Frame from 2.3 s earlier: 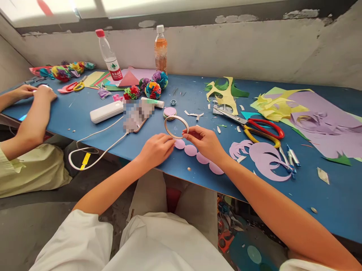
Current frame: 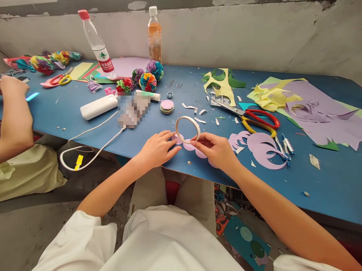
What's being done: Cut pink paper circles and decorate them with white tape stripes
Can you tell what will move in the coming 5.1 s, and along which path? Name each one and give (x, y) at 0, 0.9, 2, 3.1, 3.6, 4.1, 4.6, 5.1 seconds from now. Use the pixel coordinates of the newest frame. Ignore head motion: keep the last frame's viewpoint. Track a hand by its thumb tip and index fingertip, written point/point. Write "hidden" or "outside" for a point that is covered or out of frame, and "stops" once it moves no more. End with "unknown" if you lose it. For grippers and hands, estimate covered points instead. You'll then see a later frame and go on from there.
white tape roll: (188, 130) (186, 128) (181, 121) (163, 120) (167, 122) stops
left hand: (179, 147)/(178, 142) (178, 148)/(177, 142) (177, 150)/(176, 141) (176, 151)/(176, 142) (176, 152)/(175, 141) (175, 151)/(175, 141) (168, 144)/(170, 139) (164, 132)/(168, 127)
right hand: (189, 141)/(191, 142) (189, 139)/(190, 139) (188, 128)/(187, 128) (169, 119)/(166, 112) (211, 155)/(205, 156) (228, 167)/(218, 166) (242, 161)/(231, 157) (250, 153)/(241, 150)

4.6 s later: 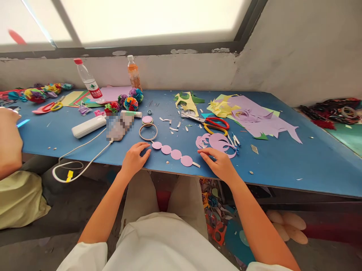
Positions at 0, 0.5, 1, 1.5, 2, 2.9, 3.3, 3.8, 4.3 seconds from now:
white tape roll: (148, 132) (148, 131) (144, 130) (142, 127) (141, 126) (142, 127) (131, 125) (126, 126) (122, 140)
large red and yellow scissors: (205, 122) (205, 122) (203, 122) (224, 104) (165, 179) (152, 160) (155, 171) (160, 167) (154, 176)
taped strip of pink paper circles: (171, 152) (171, 152) (171, 152) (169, 150) (172, 152) (174, 143) (168, 145) stops
left hand: (149, 149)/(150, 145) (145, 139)/(149, 136) (145, 139)/(149, 139) (144, 136)/(147, 138) (144, 136)/(147, 137) (145, 137)/(149, 137) (138, 130)/(141, 128) (133, 131)/(132, 133) (119, 130)/(117, 131)
right hand: (201, 153)/(196, 152) (206, 147)/(202, 146) (205, 125)/(206, 121) (209, 115)/(216, 110) (187, 187)/(152, 186) (155, 157)/(146, 171) (177, 174)/(146, 183) (179, 172)/(151, 177) (170, 184)/(145, 188)

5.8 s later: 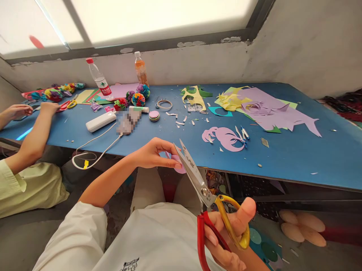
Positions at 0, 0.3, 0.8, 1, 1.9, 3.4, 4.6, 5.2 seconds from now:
large red and yellow scissors: (210, 203) (236, 215) (226, 125) (204, 105) (198, 110) (181, 120) (209, 111) (209, 114)
taped strip of pink paper circles: (178, 163) (168, 168) (162, 135) (161, 119) (170, 121) (145, 106) (175, 138) (171, 140)
left hand: (181, 167)/(178, 165) (181, 167)/(178, 164) (177, 127)/(173, 130) (175, 104)/(174, 108) (190, 126)/(184, 136) (163, 101)/(161, 108) (160, 137)/(160, 142) (199, 161)/(189, 141)
right hand: (241, 198)/(217, 238) (245, 216)/(221, 263) (237, 134)/(206, 141) (220, 108)/(199, 117) (186, 121)/(195, 118) (184, 135)/(176, 132) (204, 116)/(211, 122) (200, 118)/(211, 121)

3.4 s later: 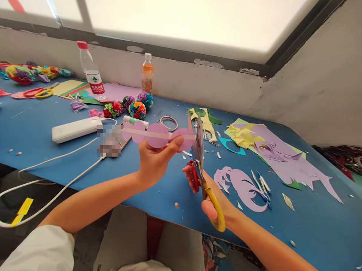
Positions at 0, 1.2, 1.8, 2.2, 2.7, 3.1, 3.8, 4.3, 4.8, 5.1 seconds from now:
large red and yellow scissors: (200, 167) (222, 147) (222, 150) (225, 150) stops
taped strip of pink paper circles: (148, 134) (178, 178) (172, 180) (173, 180) (169, 176) (175, 174) (174, 180) stops
left hand: (182, 136)/(174, 143) (157, 171)/(156, 176) (210, 225)/(195, 183) (207, 228)/(196, 195) (182, 180)/(189, 180) (189, 176)/(196, 170) (170, 172)/(164, 166) (161, 170)/(158, 166) (158, 174)/(157, 170) (155, 185)/(155, 170)
right hand: (212, 210)/(183, 172) (217, 151)/(221, 158) (213, 154)/(221, 157) (225, 158)/(230, 162) (222, 159)/(228, 161) (205, 168)/(196, 159) (195, 177)/(189, 172) (195, 181)/(191, 174) (196, 178)/(199, 182) (196, 185)/(197, 182)

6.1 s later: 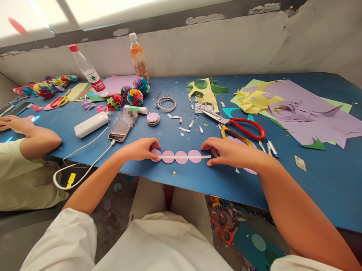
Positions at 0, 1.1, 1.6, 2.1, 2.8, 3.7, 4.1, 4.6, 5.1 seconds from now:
white tape roll: (166, 104) (166, 104) (166, 102) (167, 117) (181, 217) (176, 192) (175, 201) (175, 198) (172, 184)
left hand: (160, 158)/(158, 151) (160, 146)/(157, 148) (155, 139)/(153, 143) (126, 133)/(137, 128) (174, 244)/(187, 233) (162, 201)/(156, 192) (161, 206)/(163, 200) (163, 205)/(165, 198) (162, 191)/(167, 190)
right hand: (208, 162)/(204, 153) (208, 149)/(208, 150) (158, 107)/(161, 102) (173, 132)/(175, 133) (180, 194)/(178, 184) (180, 204)/(173, 207) (176, 213)/(169, 218) (178, 209)/(170, 214) (175, 190)/(168, 195)

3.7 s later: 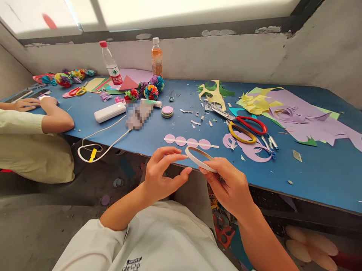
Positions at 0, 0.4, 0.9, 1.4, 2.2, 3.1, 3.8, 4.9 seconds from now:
white tape roll: (201, 159) (202, 164) (200, 161) (192, 149) (175, 119) (168, 109) (169, 107) (166, 126)
left hand: (190, 165)/(187, 156) (189, 169)/(192, 162) (190, 169)/(192, 163) (184, 163)/(190, 162) (166, 133)/(167, 133) (167, 127)/(170, 130) (167, 124)/(172, 125) (162, 133)/(162, 134)
right hand: (204, 170)/(199, 170) (200, 176)/(195, 178) (202, 173)/(197, 174) (198, 160)/(193, 163) (186, 130)/(184, 135) (176, 119)/(175, 121) (180, 110)/(171, 102) (175, 129)/(176, 132)

